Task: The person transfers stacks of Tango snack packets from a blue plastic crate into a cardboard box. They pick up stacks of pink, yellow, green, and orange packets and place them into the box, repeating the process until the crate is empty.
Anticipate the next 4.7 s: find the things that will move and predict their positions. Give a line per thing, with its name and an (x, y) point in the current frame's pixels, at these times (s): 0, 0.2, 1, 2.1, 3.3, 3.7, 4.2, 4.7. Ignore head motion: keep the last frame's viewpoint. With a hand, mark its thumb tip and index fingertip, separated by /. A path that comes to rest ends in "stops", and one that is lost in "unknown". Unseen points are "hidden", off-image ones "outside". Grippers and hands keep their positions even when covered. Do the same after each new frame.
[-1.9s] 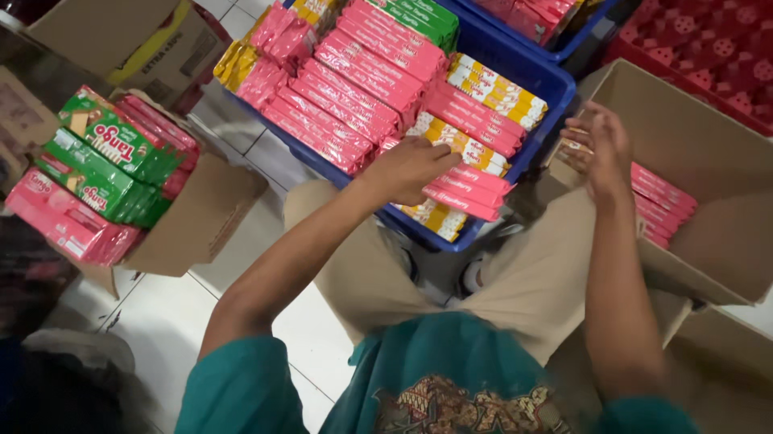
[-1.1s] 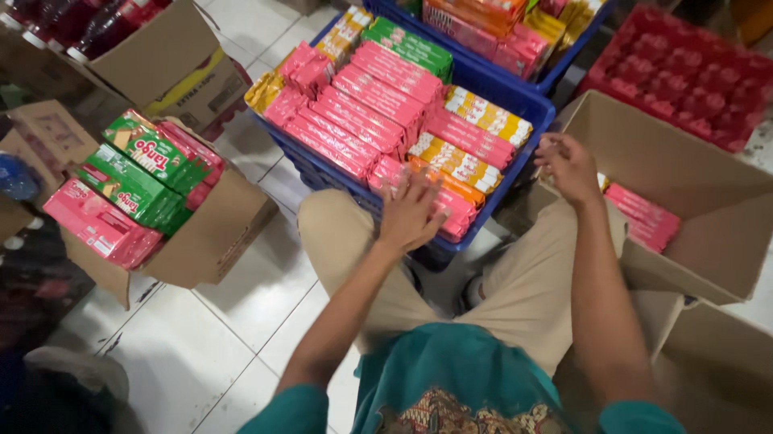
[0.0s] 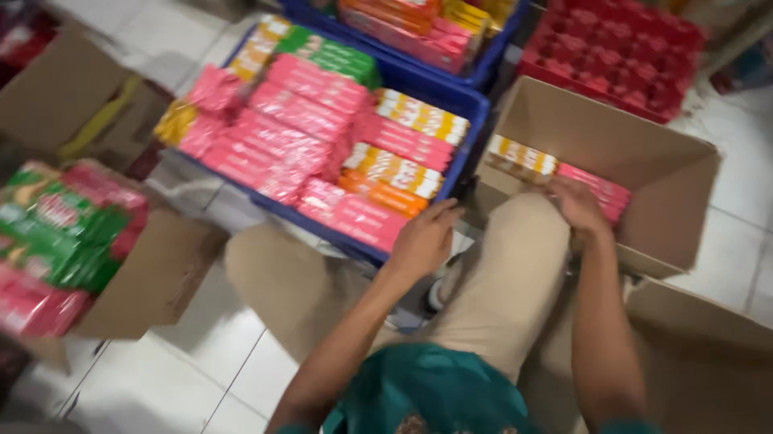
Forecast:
stack of yellow and white Tango wafer packets: (522, 157) (522, 157) (526, 149) (557, 104) (383, 178) (379, 176) (375, 178) (371, 177)
left hand: (450, 231)/(462, 213) (496, 209)/(510, 196) (506, 201)/(508, 190) (534, 162)/(512, 84) (388, 189)/(415, 165) (435, 217)/(455, 201) (449, 202)/(444, 199) (449, 207)/(432, 188)
right hand: (547, 181)/(536, 183) (563, 219)/(560, 217) (505, 178)/(521, 151) (531, 160)/(563, 120) (507, 166)/(509, 152) (508, 168)/(507, 153) stops

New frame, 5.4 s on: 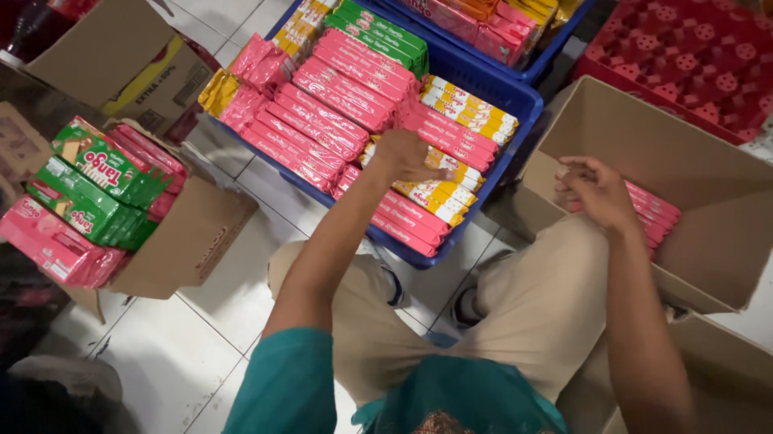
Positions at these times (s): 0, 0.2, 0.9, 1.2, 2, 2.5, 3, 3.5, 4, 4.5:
stack of yellow and white Tango wafer packets: (420, 187) (423, 184) (407, 178) stops
stack of pink Tango wafer packets: hidden hidden hidden (618, 228) (609, 243) (626, 224) (656, 209) (681, 143) (467, 122) (434, 146)
left hand: (459, 176)/(406, 175) (467, 171)/(411, 177) (528, 191)/(536, 185) (563, 213)/(549, 216) (562, 219)/(552, 220) (567, 218)/(552, 222) (569, 212)/(560, 214) (626, 176)/(656, 105) (463, 149)/(489, 101) (438, 174)/(472, 140)
right hand: (564, 176)/(561, 162) (562, 171)/(559, 161) (605, 206)/(607, 192) (639, 265)/(643, 262) (571, 227)/(572, 226) (603, 217)/(598, 212) (703, 206)/(696, 204) outside (599, 138)/(610, 129) (574, 134)/(580, 129)

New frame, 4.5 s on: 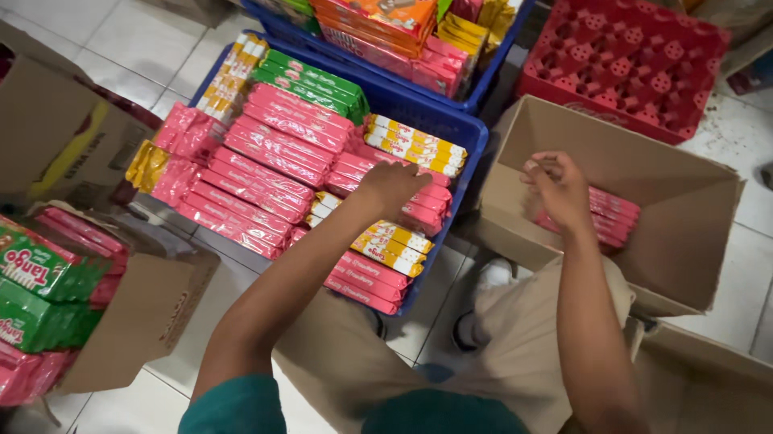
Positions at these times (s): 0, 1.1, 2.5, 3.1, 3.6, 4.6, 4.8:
stack of pink Tango wafer packets: (393, 190) (376, 186) (382, 195) stops
stack of pink Tango wafer packets: hidden hidden (573, 263) (579, 223) (582, 167) (405, 150) (402, 152)
left hand: (401, 220)/(429, 181) (467, 228)/(463, 199) (499, 234)/(505, 234) (497, 239)/(503, 234) (522, 232)/(523, 219) (401, 169)/(429, 129) (397, 167)/(426, 138)
right hand: (527, 165)/(533, 158) (558, 188)/(555, 167) (537, 246)/(535, 242) (561, 245)/(563, 208) (583, 192)/(655, 134) (543, 161)/(547, 138) (540, 159)/(541, 140)

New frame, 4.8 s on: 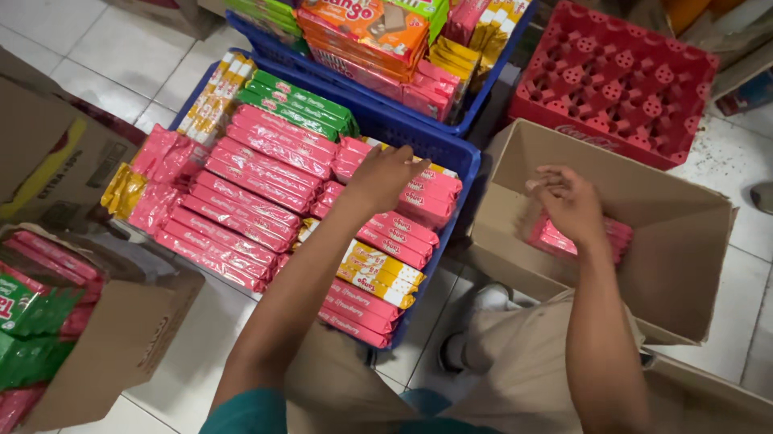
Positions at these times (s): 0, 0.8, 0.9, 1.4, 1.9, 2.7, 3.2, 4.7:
stack of pink Tango wafer packets: (577, 244) (577, 244) (577, 244) (577, 244) (577, 244) (584, 246) (594, 208) (402, 149)
left hand: (393, 197)/(422, 167) (436, 213)/(429, 178) (437, 212)/(436, 179) (541, 267)/(520, 265) (520, 285)/(515, 276) (515, 269)/(518, 274) (555, 294)/(536, 258) (396, 164)/(428, 139)
right hand: (537, 190)/(539, 171) (527, 208)/(525, 186) (528, 209)/(527, 187) (648, 241)/(645, 215) (571, 254)/(573, 231) (563, 251)/(544, 237) (582, 237)/(624, 173) (533, 203)/(593, 128)

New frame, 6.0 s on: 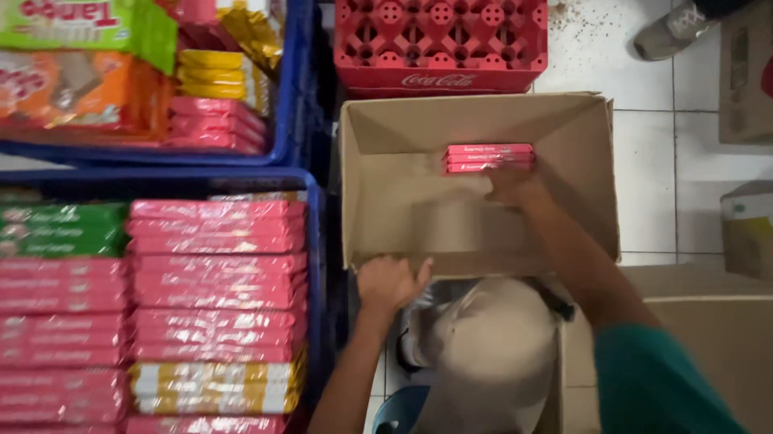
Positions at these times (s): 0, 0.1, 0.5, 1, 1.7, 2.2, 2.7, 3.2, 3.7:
stack of pink Tango wafer packets: (489, 158) (489, 156) (489, 165) (449, 173) (197, 324) (229, 239) (220, 266) (232, 263) (229, 250)
left hand: (431, 262)/(399, 281) (430, 263)/(402, 281) (432, 262)/(402, 273) (433, 263)/(408, 227) (203, 372)/(145, 286) (208, 261)/(190, 218) (238, 334)/(186, 256) (196, 337)/(192, 288) (197, 322)/(193, 285)
right hand: (481, 195)/(478, 171) (477, 184)/(470, 151) (475, 183)/(462, 161) (456, 196)/(474, 135) (291, 240)/(282, 134) (365, 232)/(361, 210) (341, 256)/(330, 232) (303, 241)/(298, 204) (283, 287)/(265, 231)

